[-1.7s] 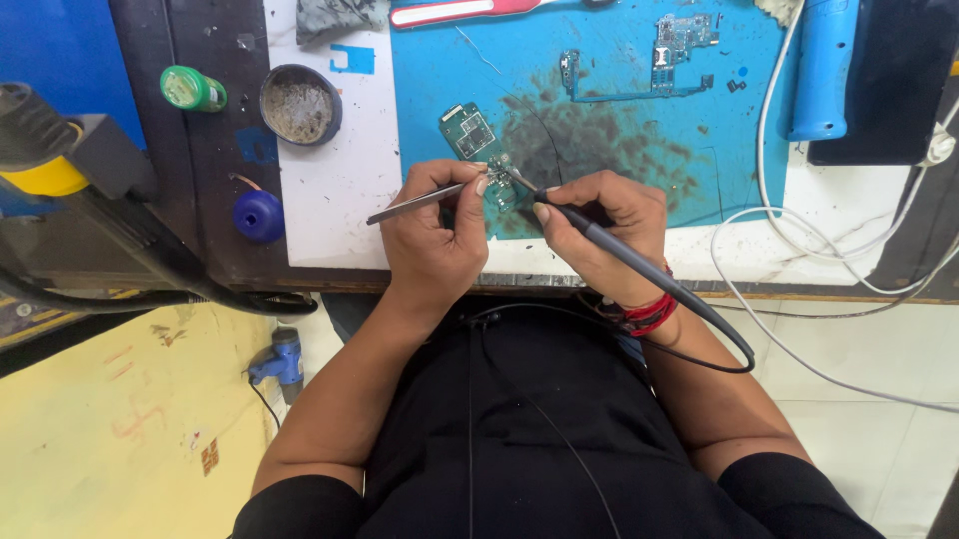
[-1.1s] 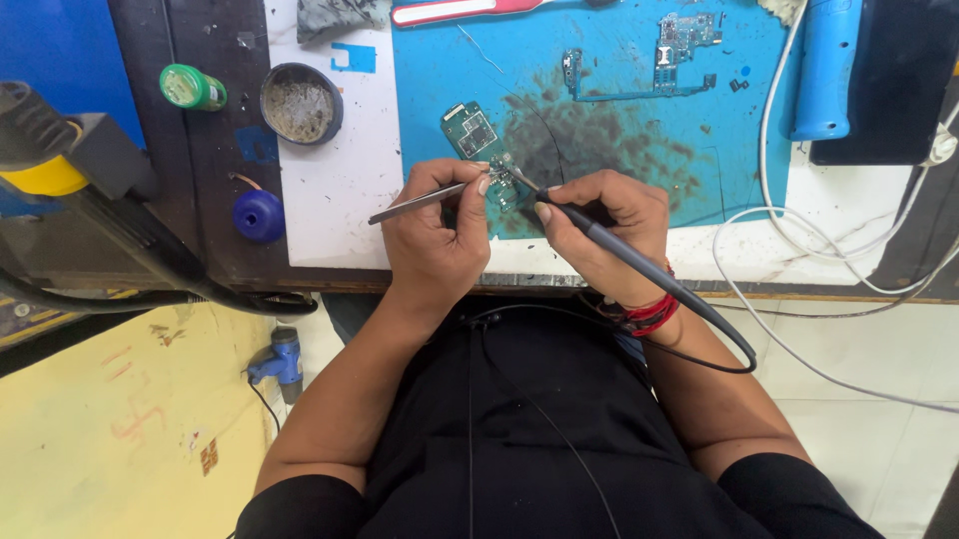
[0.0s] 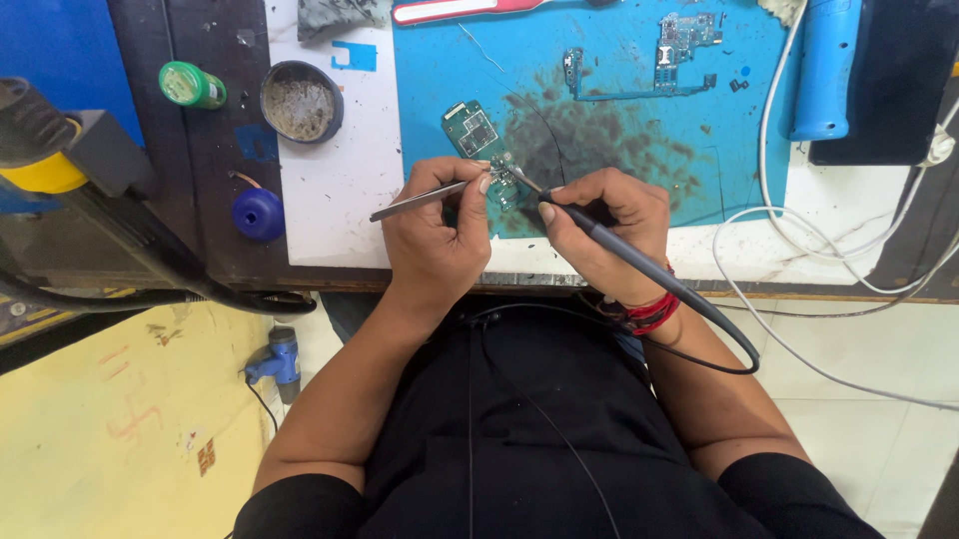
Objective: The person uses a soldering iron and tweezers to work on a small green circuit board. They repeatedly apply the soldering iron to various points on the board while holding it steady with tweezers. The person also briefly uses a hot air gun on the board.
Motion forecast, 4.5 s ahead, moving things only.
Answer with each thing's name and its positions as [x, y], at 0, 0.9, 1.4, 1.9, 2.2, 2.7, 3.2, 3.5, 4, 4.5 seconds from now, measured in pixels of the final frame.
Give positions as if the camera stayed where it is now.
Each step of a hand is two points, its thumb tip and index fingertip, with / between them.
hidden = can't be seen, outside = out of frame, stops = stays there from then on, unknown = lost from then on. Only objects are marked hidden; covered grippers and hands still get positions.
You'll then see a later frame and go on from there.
black soldering iron: [605, 238] [594, 246] stops

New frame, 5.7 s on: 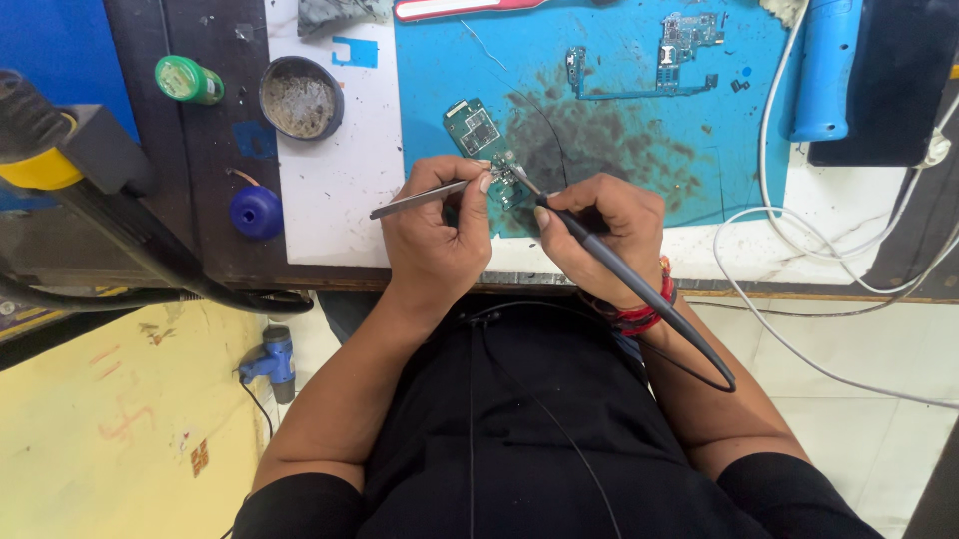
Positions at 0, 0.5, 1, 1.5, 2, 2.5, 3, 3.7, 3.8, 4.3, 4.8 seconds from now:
black soldering iron: [593, 246] [598, 246] [573, 233] [566, 250] [597, 232] [595, 246] stops
metal tweezers: [427, 196] [428, 197] [399, 197] [401, 176] [404, 176] [417, 186] [424, 182] stops
left hand: [486, 175]/[475, 172] [485, 175]/[474, 172] [458, 178]/[442, 163] [437, 165]/[427, 147] [458, 166]/[444, 149] [473, 171]/[462, 166] [478, 166]/[470, 165] stops
right hand: [545, 211]/[558, 205] [547, 210]/[559, 202] [533, 199]/[538, 171] [533, 222]/[527, 195] [558, 197]/[571, 176] [543, 214]/[558, 209] stops

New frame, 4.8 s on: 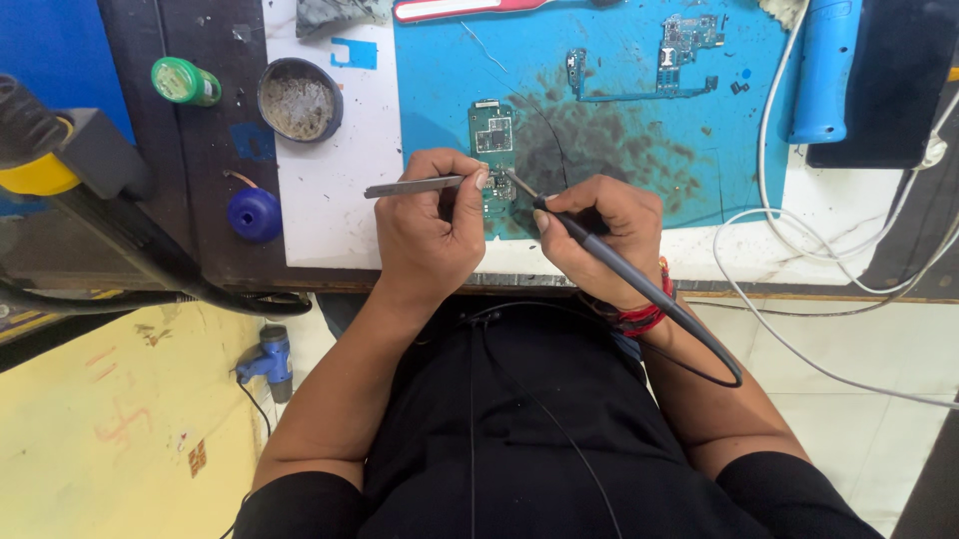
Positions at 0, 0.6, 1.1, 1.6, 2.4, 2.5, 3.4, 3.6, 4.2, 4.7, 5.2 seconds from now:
black soldering iron: [595, 247] [593, 246] [593, 247] [593, 248] [596, 247] [594, 247] [571, 236] [531, 232] [558, 222] [558, 221] [613, 215]
metal tweezers: [426, 184] [425, 184] [425, 184] [425, 184] [425, 183] [426, 183] [365, 190] [350, 200] [353, 206] [362, 204] [411, 185]
small green circuit board: [494, 166] [494, 166] [494, 166] [494, 166] [494, 166] [494, 166] [496, 167] [490, 164] [497, 200] [503, 176] [508, 179]
right hand: [540, 215]/[555, 207] [540, 215]/[554, 206] [540, 216]/[555, 209] [541, 215]/[554, 209] [541, 216]/[554, 207] [541, 215]/[555, 207] [528, 202]/[528, 172] [498, 197]/[493, 177] [530, 207]/[510, 158] [510, 203]/[528, 149] [574, 182]/[599, 132]

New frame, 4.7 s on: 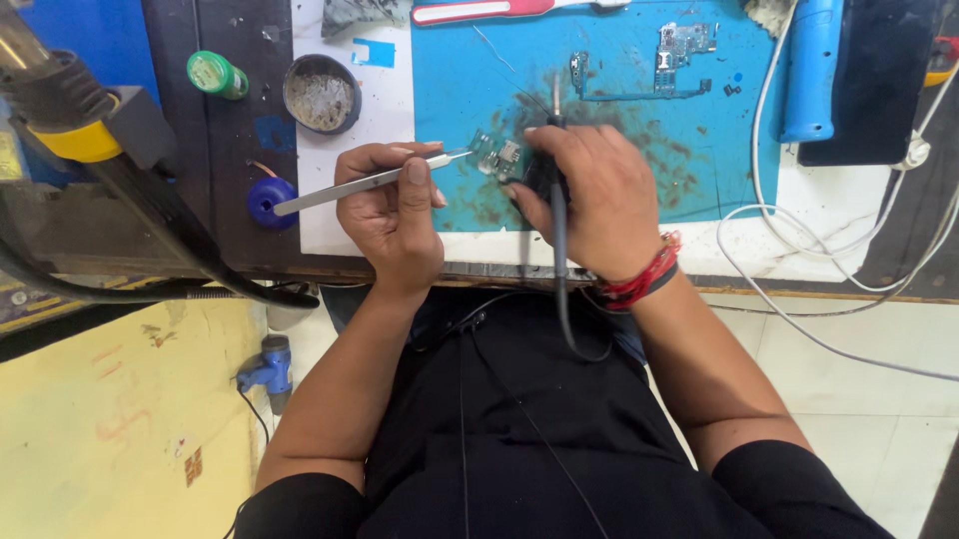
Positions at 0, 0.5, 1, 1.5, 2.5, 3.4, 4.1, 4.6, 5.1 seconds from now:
black soldering iron: [559, 202] [611, 194] [569, 221] [604, 220] [590, 226] stops
metal tweezers: [372, 181] [419, 167] [424, 162] [435, 167] stops
left hand: [421, 162]/[403, 153] [470, 152]/[459, 150] [479, 146]/[465, 144] [485, 151]/[472, 146] stops
right hand: [513, 186]/[531, 131] [575, 163]/[598, 116] [524, 206]/[543, 163] [552, 185]/[565, 178] [540, 190]/[557, 180] stops

